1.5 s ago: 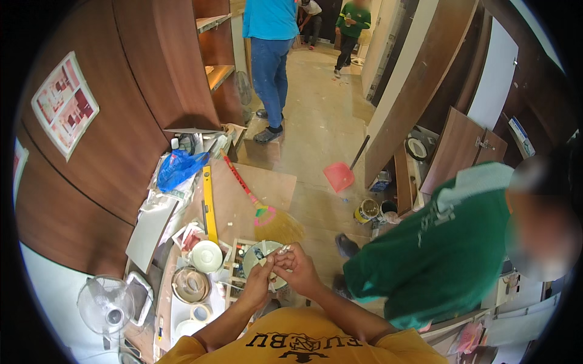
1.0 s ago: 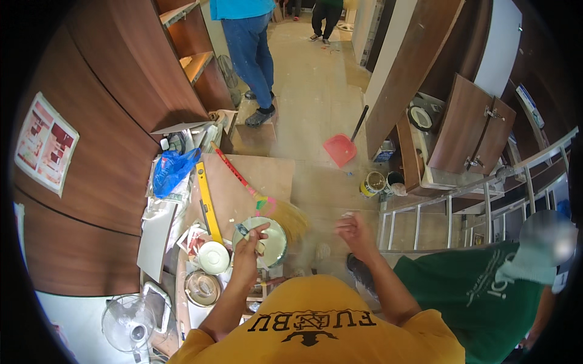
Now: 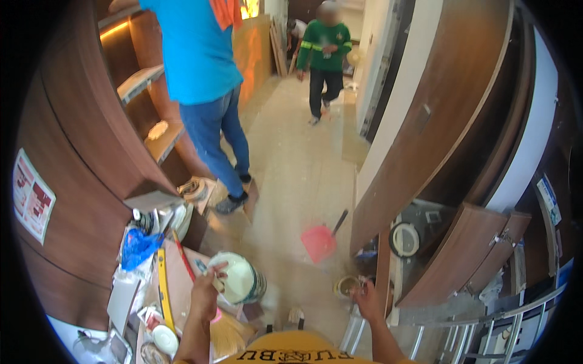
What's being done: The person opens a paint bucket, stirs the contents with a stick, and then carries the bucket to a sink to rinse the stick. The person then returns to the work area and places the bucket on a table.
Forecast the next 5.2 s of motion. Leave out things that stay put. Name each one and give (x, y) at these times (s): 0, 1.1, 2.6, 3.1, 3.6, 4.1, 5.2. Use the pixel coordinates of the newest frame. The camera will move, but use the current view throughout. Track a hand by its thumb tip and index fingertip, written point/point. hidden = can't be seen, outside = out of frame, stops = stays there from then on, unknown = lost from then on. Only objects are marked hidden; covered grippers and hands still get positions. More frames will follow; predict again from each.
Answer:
green paint bucket with white handle: (236, 278) (223, 267) (233, 212) (259, 120) (274, 83) (263, 73) (317, 88)
small paintbrush with pale handle: (209, 274) (199, 260) (215, 198) (255, 119) (263, 77) (255, 69) (314, 81)
left hand: (209, 269)/(225, 268) (202, 255)/(218, 264) (219, 192)/(230, 203) (258, 116)/(265, 126) (265, 75)/(271, 81) (257, 69)/(261, 73) (316, 83)/(312, 86)
right hand: (353, 294)/(359, 283) (351, 294)/(358, 281) (328, 222)/(331, 209) (327, 154)/(331, 147) (318, 110)/(319, 106) (306, 69)/(306, 68) (371, 87)/(373, 89)

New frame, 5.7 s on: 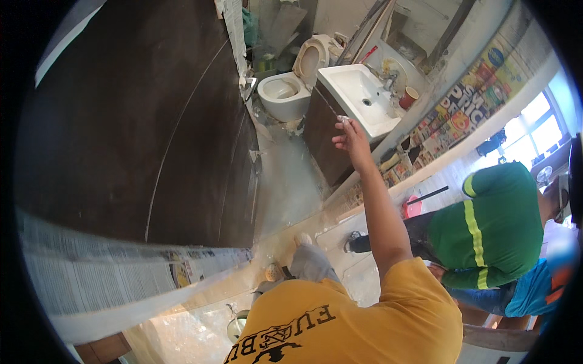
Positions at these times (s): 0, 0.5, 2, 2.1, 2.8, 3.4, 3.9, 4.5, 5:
right hand: (347, 121)/(340, 120) (390, 81)/(385, 83) (382, 91)/(382, 92) (382, 91)/(382, 92) (379, 90)/(378, 89) (390, 89)/(392, 93) (387, 82)/(389, 83) (328, 127)/(317, 117) (333, 249)/(314, 247)

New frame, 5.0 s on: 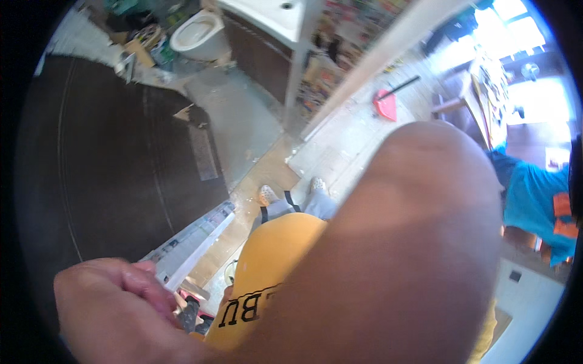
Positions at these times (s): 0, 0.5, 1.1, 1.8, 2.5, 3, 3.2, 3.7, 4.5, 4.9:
green paint bucket with white handle: hidden hidden (331, 173) (387, 175) (385, 184) (383, 180) (397, 185) (383, 210) (392, 219) (426, 204)
small paintbrush with pale handle: hidden hidden (303, 172) (401, 165) (401, 125) (400, 110) (399, 105) (417, 121) (447, 152) (459, 157)
right hand: (171, 324)/(158, 323) (345, 184)/(336, 180) (363, 178)/(360, 171) (393, 175)/(368, 156) (417, 175)/(402, 163) (445, 189)/(438, 181) (461, 226)/(452, 206) (452, 202)/(439, 193) (456, 216)/(450, 188) (464, 233)/(463, 190)

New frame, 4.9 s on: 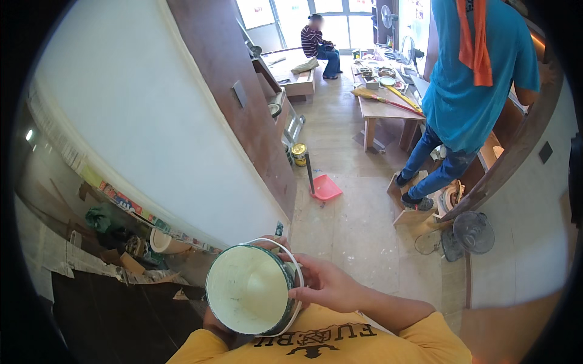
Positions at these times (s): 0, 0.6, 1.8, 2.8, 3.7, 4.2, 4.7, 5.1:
green paint bucket with white handle: (251, 288) (281, 224) (370, 120) (379, 106) (377, 93) stops
small paintbrush with pale handle: (279, 231) (264, 181) (313, 118) (355, 82) (386, 95) (395, 105) (401, 112) (398, 110)
left hand: (276, 248)/(286, 255) (275, 190)/(285, 192) (321, 119)/(321, 121) (354, 82)/(355, 85) (375, 91)/(376, 90) stops
right hand: (291, 293)/(280, 258) (324, 205)/(312, 197) (381, 115)/(380, 114) (393, 101)/(393, 101) (384, 94)/(383, 95) (393, 103)/(391, 106) (399, 111)/(397, 113) (396, 108)/(395, 111)

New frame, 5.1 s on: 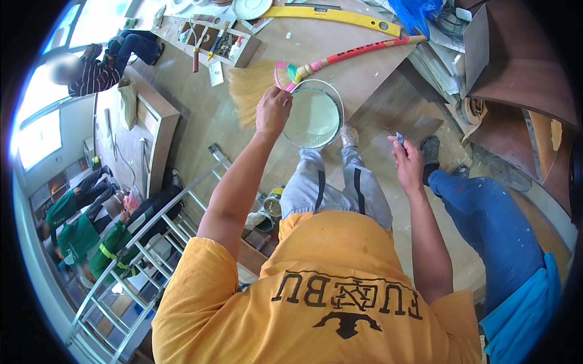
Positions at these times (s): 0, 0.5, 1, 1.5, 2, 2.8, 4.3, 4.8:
small paintbrush with pale handle: (401, 141) (399, 144) (375, 137) (320, 99) (318, 100) (321, 107) (317, 102) (322, 107)
right hand: (395, 142)/(390, 140) (394, 145)/(389, 143) (365, 137)/(363, 136) (297, 96)/(299, 98) (298, 96)/(302, 99) (305, 100)/(303, 103) (299, 101)/(303, 105) (301, 103)/(304, 105)

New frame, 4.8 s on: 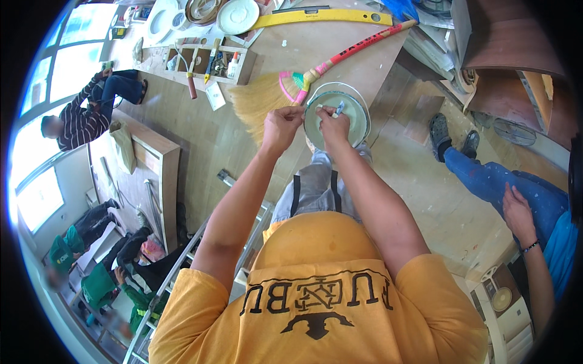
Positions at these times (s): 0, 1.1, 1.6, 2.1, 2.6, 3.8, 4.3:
left hand: (301, 119)/(301, 112) (307, 129)/(302, 122) (287, 135)/(285, 135) (271, 150)/(270, 151) (269, 147)/(268, 148) (281, 152)/(279, 153) (273, 161)/(272, 161)
right hand: (317, 110)/(320, 111) (313, 123)/(310, 120) (323, 110)/(324, 111) (317, 100)/(319, 102) (319, 101)/(320, 101) (319, 104)/(320, 104) (318, 99)/(318, 103)

